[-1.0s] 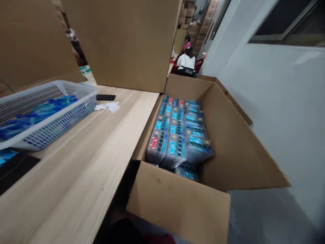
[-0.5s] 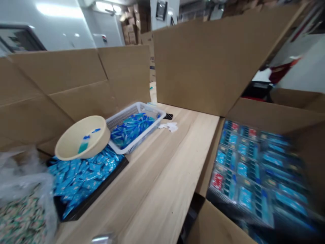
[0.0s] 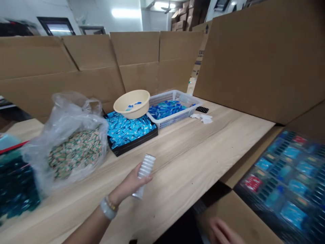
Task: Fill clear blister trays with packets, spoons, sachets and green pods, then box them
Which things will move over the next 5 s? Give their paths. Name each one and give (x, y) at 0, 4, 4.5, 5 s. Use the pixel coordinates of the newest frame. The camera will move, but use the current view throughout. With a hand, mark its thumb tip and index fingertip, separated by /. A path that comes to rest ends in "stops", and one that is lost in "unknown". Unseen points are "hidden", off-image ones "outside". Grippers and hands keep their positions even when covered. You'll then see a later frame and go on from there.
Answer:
stack of clear blister trays: (145, 174) (176, 146) (167, 163) (140, 160)
left hand: (153, 176)/(150, 165) (187, 144)/(177, 139) (173, 167)/(164, 151) (140, 149)/(144, 152)

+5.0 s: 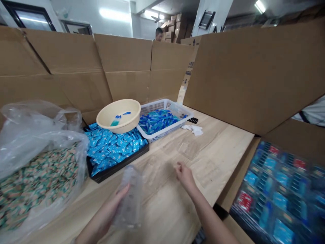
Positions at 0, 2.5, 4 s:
stack of clear blister trays: (129, 198) hidden outside
clear blister tray: (161, 169) (154, 178) (154, 178)
right hand: (176, 163)/(175, 162) outside (127, 206)/(133, 210)

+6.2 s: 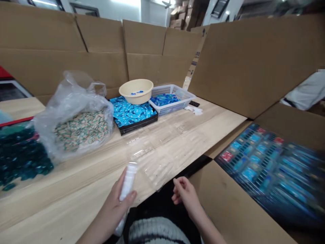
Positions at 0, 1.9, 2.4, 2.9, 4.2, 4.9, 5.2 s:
stack of clear blister trays: (127, 190) (85, 212) (88, 203) (63, 201) hidden hidden hidden
clear blister tray: hidden hidden hidden (98, 196) (114, 190) (109, 177) (109, 177)
left hand: (137, 189)/(131, 169) (90, 211)/(92, 187) (80, 211)/(78, 187) (66, 205)/(68, 191) (21, 193)/(4, 177) (110, 159)/(110, 146) (117, 121)/(118, 119)
right hand: (167, 178)/(170, 182) (85, 202)/(96, 197) (102, 191)/(106, 196) (94, 198)/(98, 205) (123, 190)/(118, 174) (140, 164)/(135, 157) (140, 122)/(136, 120)

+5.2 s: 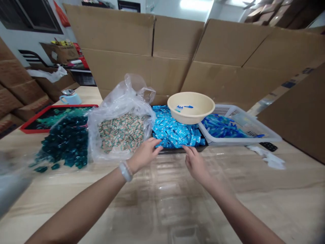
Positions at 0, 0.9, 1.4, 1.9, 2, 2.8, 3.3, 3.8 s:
blue packet: hidden (172, 161) (165, 159) stops
blue packet: hidden (148, 144) (117, 167) (122, 196) (130, 199) stops
blue packet: hidden (143, 161) (115, 184) (187, 186) (184, 191) (168, 187) stops
left hand: (160, 146)/(161, 141) (150, 141)/(151, 144) (114, 161)/(120, 162) (121, 198)/(125, 187) (124, 207)/(129, 198) (143, 187)/(143, 166) (169, 139)/(169, 135) (168, 129)/(164, 128)
right hand: (187, 155)/(181, 148) (178, 163)/(172, 162) (136, 165)/(130, 163) (180, 189)/(182, 191) (185, 191)/(186, 187) (166, 159)/(166, 154) (183, 138)/(182, 137) (188, 137)/(186, 135)

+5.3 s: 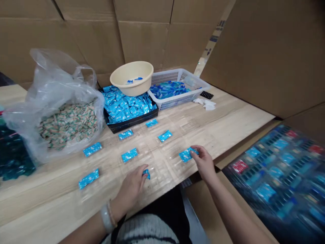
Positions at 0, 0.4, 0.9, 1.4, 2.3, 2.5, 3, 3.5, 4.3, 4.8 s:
blue packet: (188, 155) (177, 158) stops
blue packet: hidden hidden hidden hidden (175, 110) (177, 110) (187, 118) (209, 135) (198, 138) (200, 139)
blue packet: hidden hidden hidden hidden (140, 117) (140, 115) (179, 119) (182, 124) stops
blue packet: hidden hidden hidden hidden hidden (144, 100) hidden hidden (173, 110) (171, 112)
left hand: (147, 176)/(149, 169) (147, 194)/(153, 180) (145, 172)/(151, 158) (135, 111)/(136, 113) (146, 103)/(143, 105) (152, 98)/(149, 96) (187, 107)/(187, 108) (191, 114)/(190, 110) (178, 115)/(175, 111) (169, 90)/(167, 91)
right hand: (191, 151)/(191, 148) (179, 170)/(176, 164) (161, 143)/(161, 140) (147, 105)/(144, 106) (178, 105)/(179, 105) (179, 102)/(179, 100) (192, 117)/(193, 117) (213, 126)/(212, 127) (195, 131)/(194, 128) (174, 91)/(170, 89)

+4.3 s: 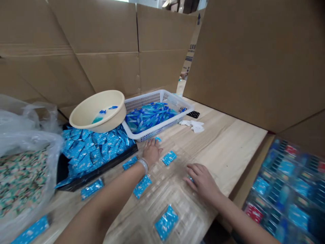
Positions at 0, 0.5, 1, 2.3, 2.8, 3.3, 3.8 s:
bunch of blue plastic spoons: hidden hidden hidden hidden (131, 155) (156, 203) outside
blue plastic spoon: hidden hidden hidden hidden (154, 206) (159, 204) (164, 201)
bunch of blue plastic spoons: hidden hidden hidden (174, 167) (180, 188) (173, 166) (228, 206)
left hand: (162, 149)/(159, 142) (146, 122)/(144, 122) unknown
right hand: (184, 177)/(183, 169) (154, 119)/(150, 117) unknown

